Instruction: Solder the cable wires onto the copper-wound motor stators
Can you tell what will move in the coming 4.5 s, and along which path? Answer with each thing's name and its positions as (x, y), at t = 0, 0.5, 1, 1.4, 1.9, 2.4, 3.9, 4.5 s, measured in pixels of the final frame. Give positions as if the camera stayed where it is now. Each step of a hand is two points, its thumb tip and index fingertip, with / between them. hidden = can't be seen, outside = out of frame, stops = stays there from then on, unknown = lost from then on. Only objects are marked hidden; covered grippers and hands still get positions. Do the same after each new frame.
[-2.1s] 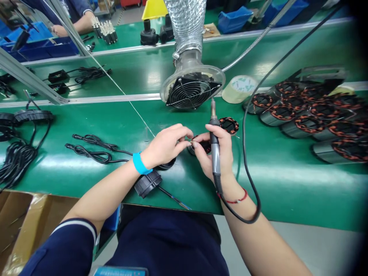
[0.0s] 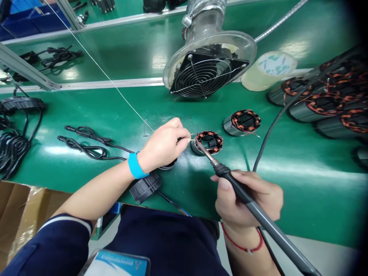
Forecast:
soldering iron: (250, 203) (249, 202) (255, 202) (256, 180) (214, 163) (230, 159) (261, 209) (260, 211)
right hand: (217, 177)/(227, 177) (215, 177)/(227, 176) (221, 176)/(232, 172) (221, 153)/(222, 135) (200, 151)/(202, 135) (201, 147)/(215, 125) (222, 181)/(233, 176) (221, 182)/(232, 174)

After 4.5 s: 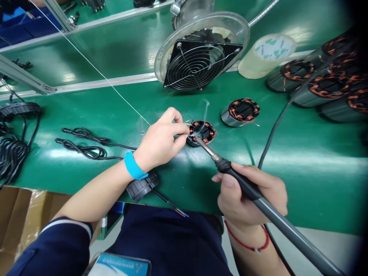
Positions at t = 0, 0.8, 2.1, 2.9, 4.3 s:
soldering iron: (260, 202) (261, 201) (213, 148) (205, 139) (202, 145)
copper-wound motor stator: (201, 133) (201, 133) (194, 134) (192, 133) (185, 141)
left hand: (184, 133)/(187, 140) (185, 132)/(188, 139) (176, 135)/(178, 137) (175, 130)/(173, 136) (179, 137)/(171, 142)
right hand: (220, 175)/(230, 166) (218, 171)/(230, 160) (198, 142)/(193, 124) (197, 134)/(191, 114) (183, 148)/(187, 124)

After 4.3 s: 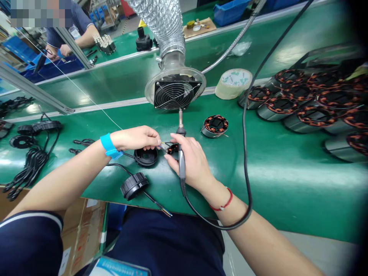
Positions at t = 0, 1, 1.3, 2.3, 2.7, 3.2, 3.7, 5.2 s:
soldering iron: (182, 152) (217, 148) (192, 156) (189, 156) (189, 154) (189, 156) (191, 151) (214, 152)
copper-wound motor stator: (174, 150) (129, 106) stops
copper-wound motor stator: (214, 126) (214, 126) (214, 126) (174, 154) (176, 152) (174, 151) (176, 150) (179, 148)
black cable with round end cap: (146, 156) (133, 126) stops
black cable with round end cap: (135, 186) (135, 186) (135, 186) (135, 186) (135, 186) (135, 186) (135, 186) (136, 172)
left hand: (163, 145)/(158, 150) (117, 116)/(119, 117) (172, 152)/(170, 155) (164, 150)/(160, 157) (177, 155)/(168, 150) (171, 146)/(168, 152) (170, 161)/(169, 167) (154, 194)/(154, 196)
right hand: (168, 155)/(170, 136) (200, 136)/(202, 120) (175, 151)/(176, 138) (176, 162)/(173, 143) (172, 159)/(177, 142) (172, 159)/(177, 142) (173, 158)/(180, 140) (197, 152)/(198, 132)

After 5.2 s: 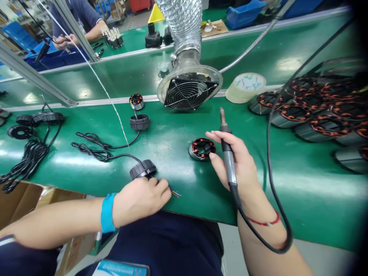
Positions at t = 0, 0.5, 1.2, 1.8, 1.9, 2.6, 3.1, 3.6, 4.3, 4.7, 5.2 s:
soldering iron: (228, 155) (210, 170) (212, 169) (216, 170) (216, 171) (252, 183) (248, 183) (248, 184) (246, 184) (244, 171) (222, 146)
black cable with round end cap: (143, 171) (144, 166) (145, 155) (148, 153) hidden hidden hidden hidden hidden hidden hidden
left hand: (161, 195)/(160, 196) (165, 158)/(164, 161) (175, 155)/(176, 161) (179, 159)/(181, 165) (179, 155)/(180, 162) (178, 146)/(180, 151) stops
right hand: (209, 154)/(213, 134) (185, 163)/(188, 144) (186, 162)/(198, 145) (189, 162)/(202, 146) (190, 161)/(202, 145) (222, 169)/(226, 158) (219, 169)/(224, 158) (219, 170)/(225, 158) (215, 172)/(222, 159) (216, 160)/(222, 142) (199, 142)/(202, 124)

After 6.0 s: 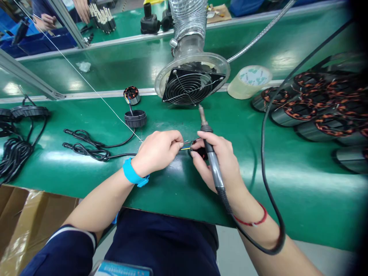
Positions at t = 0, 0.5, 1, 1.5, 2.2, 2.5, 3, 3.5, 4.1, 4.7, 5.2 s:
soldering iron: (212, 155) (227, 155) (225, 155) (216, 151) (253, 208) (246, 205) (246, 205) (248, 185) (215, 157) (214, 157) (229, 159)
left hand: (179, 144)/(180, 150) (191, 150)/(187, 157) (185, 149)/(188, 154) (181, 144)/(187, 149) (182, 144)/(185, 151) (183, 145)/(186, 150) (183, 143)/(187, 149) (183, 143)/(188, 146) (185, 140)/(187, 144) (185, 146)/(190, 150) (189, 150)/(194, 153)
right hand: (194, 152)/(197, 134) (196, 153)/(207, 132) (201, 152)/(207, 131) (197, 146)/(198, 128) (213, 181)/(227, 175) (210, 181)/(222, 176) (210, 181)/(222, 176) (215, 169)/(224, 152) (195, 149)/(196, 132) (199, 153)/(202, 136) (199, 153)/(212, 134)

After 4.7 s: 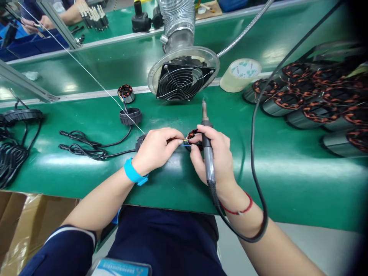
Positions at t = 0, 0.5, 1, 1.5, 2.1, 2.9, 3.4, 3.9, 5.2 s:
soldering iron: (208, 150) (222, 150) (222, 149) (221, 147) (253, 196) (246, 197) (246, 197) (253, 169) (206, 148)
black cable with round end cap: (141, 144) (143, 146) (143, 147) (143, 147) (143, 146) (144, 146) (144, 146) (143, 146) (144, 152)
left hand: (180, 141)/(185, 144) (184, 144)/(189, 146) (186, 145)/(184, 148) (182, 142)/(187, 145) (182, 141)/(185, 146) (181, 142)/(185, 145) (182, 141)/(186, 145) (182, 141)/(186, 143) (173, 146)/(170, 152)
right hand: (194, 147)/(195, 129) (194, 147)/(204, 127) (196, 145)/(205, 127) (193, 141)/(201, 126) (217, 172)/(229, 164) (211, 175)/(222, 170) (210, 175)/(221, 170) (219, 154)/(226, 133) (192, 145)/(191, 128)

